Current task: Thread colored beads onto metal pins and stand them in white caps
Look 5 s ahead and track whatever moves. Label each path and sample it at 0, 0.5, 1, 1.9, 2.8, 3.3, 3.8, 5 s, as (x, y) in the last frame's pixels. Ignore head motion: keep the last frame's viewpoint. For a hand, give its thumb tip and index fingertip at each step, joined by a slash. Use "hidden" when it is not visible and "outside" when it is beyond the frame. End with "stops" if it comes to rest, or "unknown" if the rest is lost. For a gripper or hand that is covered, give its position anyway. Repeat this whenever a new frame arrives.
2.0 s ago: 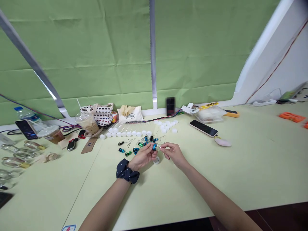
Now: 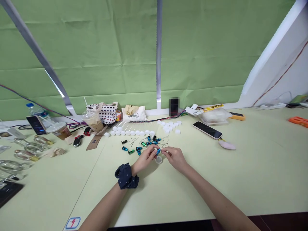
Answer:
shiny blue bead: (159, 151) (158, 153) (158, 155) (151, 149) hidden hidden hidden hidden
shiny green bead: hidden hidden hidden hidden hidden (140, 146) (139, 146) (149, 148)
thin metal pin: hidden hidden hidden hidden (162, 149) (161, 149) (161, 149) (154, 146)
left hand: (158, 151)/(161, 149) (157, 154)/(160, 152) (157, 155)/(160, 155) (150, 149)/(153, 149) (145, 151)/(146, 150) (142, 147)/(144, 142) (144, 147)/(144, 145) (149, 148)/(147, 148)
right hand: (163, 152)/(160, 153) (161, 153)/(159, 154) (162, 154)/(163, 156) (161, 155)/(159, 157) (165, 149)/(161, 147) (166, 153)/(161, 151) (167, 153)/(162, 151) (156, 147)/(158, 152)

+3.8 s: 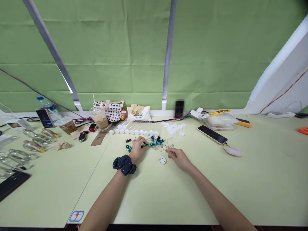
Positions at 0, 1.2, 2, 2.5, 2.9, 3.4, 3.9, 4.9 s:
shiny green bead: (143, 145) (154, 148) (156, 147) (159, 148) (159, 148) (159, 149) (158, 150) (160, 154)
thin metal pin: (166, 150) (159, 146) (160, 150) (162, 150) (162, 150) (162, 151) (163, 150) hidden
left hand: (148, 146)/(148, 145) (154, 148)/(152, 148) (158, 151)/(154, 149) (160, 152)/(157, 150) (159, 151)/(157, 149) (160, 153)/(156, 152) (161, 154)/(157, 152) (163, 158)/(159, 156)
right hand: (171, 154)/(166, 152) (161, 147)/(162, 152) (161, 151)/(160, 152) (163, 151)/(161, 153) (163, 151)/(161, 152) (163, 153)/(162, 155) (165, 151)/(165, 155) (164, 154)/(165, 157)

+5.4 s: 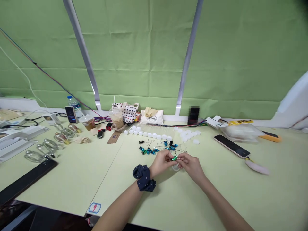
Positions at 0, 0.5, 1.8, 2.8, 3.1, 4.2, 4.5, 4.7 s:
left hand: (179, 163)/(173, 161) (178, 163)/(172, 159) (178, 163)/(172, 159) (176, 158)/(176, 153) (176, 158)/(176, 154) (179, 165)/(178, 159) (179, 164)/(178, 159) (178, 162)/(176, 158)
right hand: (177, 160)/(178, 160) (178, 160)/(177, 161) (179, 160)/(180, 160) (181, 159)/(180, 161) (181, 160)/(179, 161) (178, 163)/(183, 164) (179, 160)/(177, 163) (179, 161)/(178, 164)

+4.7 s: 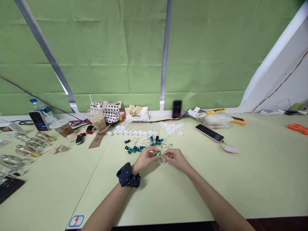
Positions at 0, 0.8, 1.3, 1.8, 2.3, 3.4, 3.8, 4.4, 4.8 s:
shiny blue bead: hidden hidden hidden hidden (152, 138) (158, 151) stops
thin metal pin: hidden hidden (167, 149) (166, 148) (164, 149) (162, 153) (163, 150) stops
left hand: (162, 157)/(161, 153) (156, 156)/(158, 153) (141, 145)/(144, 139) (154, 144)/(155, 143) (154, 139)/(154, 137) (162, 155)/(160, 151) (162, 154)/(161, 150) (162, 154)/(161, 153) (164, 154)/(161, 153)
right hand: (163, 156)/(163, 159) (166, 150)/(164, 152) (168, 148)/(170, 150) (167, 149)/(168, 153) (167, 148)/(163, 148) (164, 154)/(162, 156) (165, 153)/(164, 156) (167, 153)/(165, 156) (169, 154)/(164, 155)

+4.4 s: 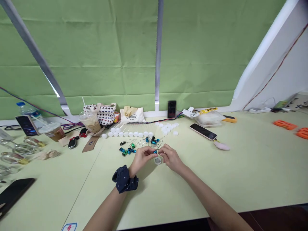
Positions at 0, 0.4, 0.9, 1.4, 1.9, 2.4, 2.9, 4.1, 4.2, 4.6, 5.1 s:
shiny blue bead: (155, 151) (156, 151) (153, 150) (153, 150) (156, 154) (155, 153) (156, 155) (149, 151) (151, 153) (138, 148) hidden
left hand: (157, 155)/(156, 153) (159, 155)/(156, 154) (155, 153)/(154, 152) (156, 153)/(154, 152) (159, 158)/(156, 155) (159, 157)/(156, 155) (159, 159)/(156, 156) (152, 151)/(152, 150) (154, 154)/(155, 153) (141, 148)/(143, 145) (147, 151)/(146, 148)
right hand: (162, 153)/(160, 156) (164, 154)/(159, 156) (159, 155)/(156, 152) (160, 152)/(157, 154) (161, 154)/(162, 157) (161, 154)/(157, 158) (160, 156)/(159, 156) (160, 156)/(155, 150) (160, 154)/(155, 148) (163, 148)/(161, 149) (164, 146)/(164, 150)

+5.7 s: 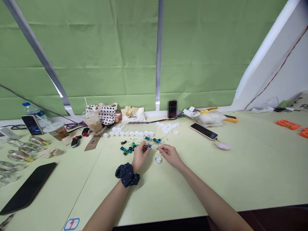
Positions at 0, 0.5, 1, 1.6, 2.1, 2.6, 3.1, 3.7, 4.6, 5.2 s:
shiny blue bead: (148, 146) (150, 148) (152, 149) (156, 149) (155, 148) (157, 150) (156, 149) (157, 150) (157, 150) (148, 148)
left hand: (151, 148)/(150, 146) (153, 149)/(151, 148) (154, 150)/(154, 150) (157, 153)/(157, 151) (157, 151)/(155, 150) (160, 155)/(158, 152) (158, 153)/(157, 150) (159, 155)/(158, 151) (159, 155)/(158, 151) (151, 150)/(151, 146)
right hand: (159, 149)/(158, 151) (157, 150)/(156, 152) (157, 150)/(156, 153) (160, 152)/(158, 154) (160, 150)/(157, 154) (161, 150)/(162, 153) (160, 150)/(158, 153) (160, 152)/(159, 151) (160, 150)/(159, 151) (160, 158)/(157, 158)

